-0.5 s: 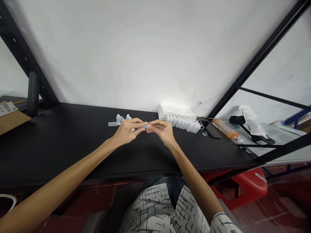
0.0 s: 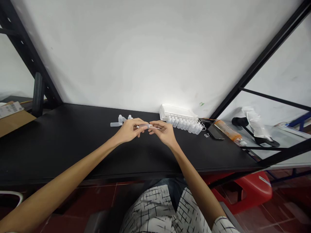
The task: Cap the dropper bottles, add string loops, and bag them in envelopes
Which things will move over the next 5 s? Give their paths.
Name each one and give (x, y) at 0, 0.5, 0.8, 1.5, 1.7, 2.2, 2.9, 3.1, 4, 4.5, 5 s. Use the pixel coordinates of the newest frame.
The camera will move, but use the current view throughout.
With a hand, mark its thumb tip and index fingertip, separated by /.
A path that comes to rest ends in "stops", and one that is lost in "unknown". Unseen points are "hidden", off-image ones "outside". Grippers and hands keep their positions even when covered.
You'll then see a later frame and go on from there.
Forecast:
translucent dropper bottle: (145, 126) (146, 128) (144, 126) (146, 130) (147, 130) (127, 113) (131, 116) (135, 121) (140, 130) stops
white dropper cap: hidden hidden hidden hidden hidden hidden (140, 132) (148, 119) (145, 128) stops
white string loop: (151, 127) (151, 127) (151, 127) hidden hidden hidden (138, 113) (136, 132) (139, 139) stops
left hand: (149, 127)/(151, 126) (148, 128)/(151, 126) (148, 128)/(151, 126) (146, 129)/(150, 130) (147, 130)/(151, 128) (132, 111)/(131, 109) (138, 114)/(132, 119) (144, 123)/(140, 125) (144, 132)/(148, 128) (144, 131)/(149, 126) (144, 131)/(147, 123)
right hand: (150, 128)/(149, 124) (149, 128)/(148, 126) (149, 128)/(148, 125) (149, 129)/(149, 128) (149, 128)/(149, 128) (137, 129)/(137, 129) (140, 132)/(139, 132) (146, 119)/(146, 118) (145, 120)/(148, 132) (144, 123)/(147, 133) (143, 124)/(146, 131)

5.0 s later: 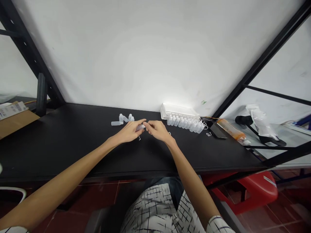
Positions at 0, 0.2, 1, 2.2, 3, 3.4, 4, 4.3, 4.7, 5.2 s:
translucent dropper bottle: (140, 127) (140, 127) (140, 127) (137, 122) (132, 117) (133, 118) (132, 117) (133, 118) (139, 122) (140, 123)
white dropper cap: (144, 126) (145, 125) (145, 125) (142, 119) (133, 112) (135, 113) (133, 113) (135, 113) (143, 120) (143, 122)
white string loop: (139, 137) (139, 137) (140, 136) (140, 130) (139, 124) (140, 123) (138, 124) (139, 124) (147, 124) (147, 125)
left hand: (144, 130)/(148, 121) (145, 129)/(149, 119) (145, 130)/(149, 115) (144, 123)/(143, 112) (139, 116)/(136, 114) (140, 118)/(137, 115) (138, 116)/(135, 114) (139, 117)/(137, 115) (144, 120)/(144, 124) (145, 121)/(143, 127)

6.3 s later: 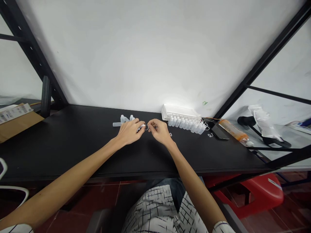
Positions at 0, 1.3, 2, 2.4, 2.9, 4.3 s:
translucent dropper bottle: (118, 124) (118, 124) (118, 124) (118, 124) (118, 123) (143, 128)
white string loop: (147, 129) (149, 125) (183, 124) (197, 123) (198, 122) hidden
left hand: (144, 126)/(144, 126) (146, 124)/(149, 123) (126, 114)/(127, 115) (120, 121)/(119, 121) (119, 126)/(120, 122) (148, 130)/(149, 128)
right hand: (149, 125)/(148, 126) (151, 122)/(150, 121) (187, 119)/(187, 120) (195, 123)/(193, 124) (196, 121)/(195, 119) (149, 124)/(149, 124)

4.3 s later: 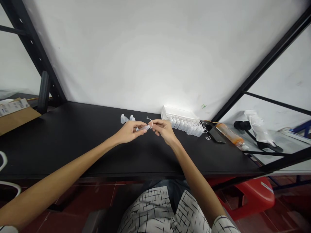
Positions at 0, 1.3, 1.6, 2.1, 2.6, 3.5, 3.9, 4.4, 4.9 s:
white string loop: (150, 121) (151, 123) (151, 127) (148, 131) hidden hidden hidden hidden (155, 133)
left hand: (148, 131)/(149, 129) (146, 121)/(148, 127) (145, 119)/(145, 127) (145, 119)/(142, 132) (145, 124)/(140, 133) (147, 130)/(150, 132) (145, 132)/(148, 134) (147, 131)/(147, 134) (147, 129)/(150, 125)
right hand: (149, 125)/(149, 125) (148, 127)/(152, 128) (152, 126)/(151, 124) (146, 132)/(143, 130) (146, 130)/(146, 129) (148, 130)/(148, 129) (147, 132)/(147, 130) (149, 129)/(149, 128) (152, 128)/(150, 124)

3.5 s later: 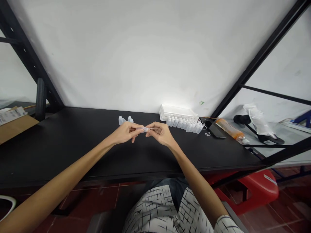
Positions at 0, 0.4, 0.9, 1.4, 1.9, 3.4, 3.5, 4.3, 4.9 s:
translucent dropper bottle: (143, 130) (143, 132) (142, 130) (144, 128) (144, 128) (143, 128) (143, 127) (142, 127) (127, 117)
white string loop: hidden hidden hidden (153, 133) (150, 131) hidden hidden hidden (136, 116)
left hand: (144, 131)/(148, 132) (143, 132)/(146, 134) (145, 131)/(145, 135) (145, 129)/(148, 125) (145, 131)/(148, 127) (145, 130)/(149, 126) (146, 130)/(149, 126) (144, 128)/(147, 124) (129, 114)/(128, 114)
right hand: (146, 131)/(146, 129) (145, 132)/(145, 131) (146, 129)/(147, 128) (149, 128)/(148, 125) (149, 130)/(146, 127) (148, 129)/(148, 125) (148, 129)/(148, 124) (148, 125)/(146, 125) (140, 125)/(136, 124)

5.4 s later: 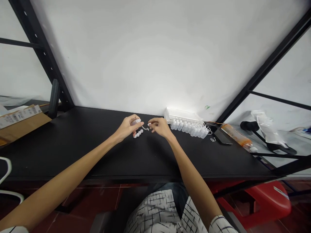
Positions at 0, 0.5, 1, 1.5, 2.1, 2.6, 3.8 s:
translucent dropper bottle: (136, 122) (140, 127) (142, 130) (141, 130) (143, 129) (143, 130) (145, 131)
white string loop: (145, 128) (142, 135) (144, 138) (144, 138) (145, 138) stops
left hand: (145, 122)/(139, 124) (147, 128)/(143, 132) (148, 132)/(146, 134) (147, 131)/(142, 135) (148, 130)/(145, 134) (149, 131)/(145, 135) (151, 133)/(149, 135)
right hand: (148, 125)/(147, 124) (144, 125)/(143, 123) (146, 124)/(149, 132) (146, 128)/(147, 128) (146, 129)/(146, 128) (147, 127)/(149, 131) (147, 126)/(151, 133)

